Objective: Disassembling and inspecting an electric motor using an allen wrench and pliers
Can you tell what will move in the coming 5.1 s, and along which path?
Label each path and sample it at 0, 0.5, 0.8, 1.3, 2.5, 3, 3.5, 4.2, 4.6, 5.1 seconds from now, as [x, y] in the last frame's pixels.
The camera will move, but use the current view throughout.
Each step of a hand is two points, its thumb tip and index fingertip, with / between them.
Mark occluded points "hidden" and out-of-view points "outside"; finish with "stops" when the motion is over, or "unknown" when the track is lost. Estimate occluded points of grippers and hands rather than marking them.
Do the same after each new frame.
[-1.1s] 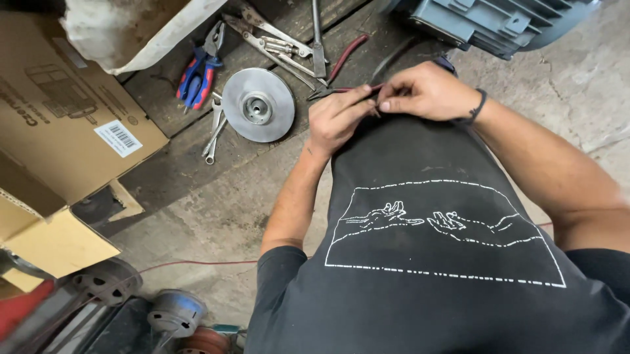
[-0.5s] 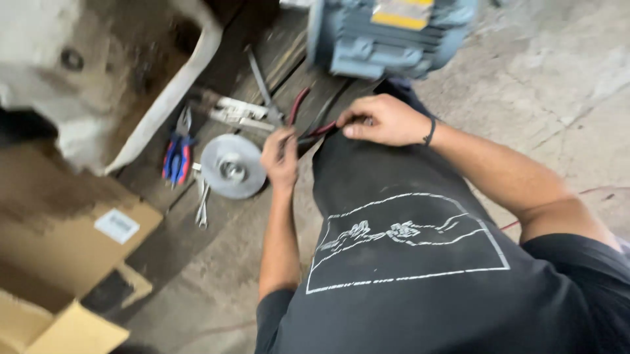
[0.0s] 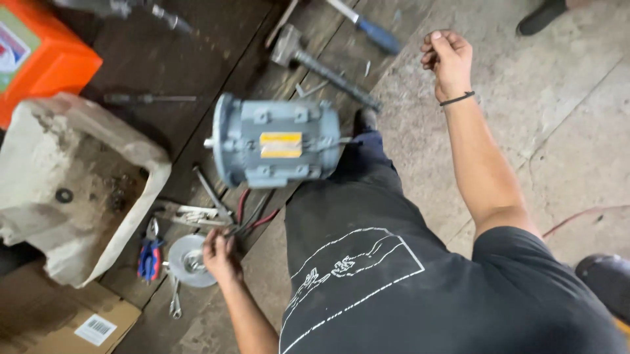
blue-gray electric motor: [279, 142] [279, 142] [279, 142] [279, 142] [279, 142] [279, 142] [279, 142] [285, 133] [288, 147] [445, 197]
left hand: [220, 237]/[214, 231] [232, 258]/[226, 261] [261, 251]/[247, 259] [262, 247]/[248, 255] [270, 251]/[254, 262] [257, 229]/[223, 240] [248, 249]/[253, 259] [207, 115]/[215, 113] [197, 112]/[203, 134] [393, 146]/[389, 164]
right hand: [435, 33]/[431, 44] outside outside outside [578, 10]/outside outside unknown

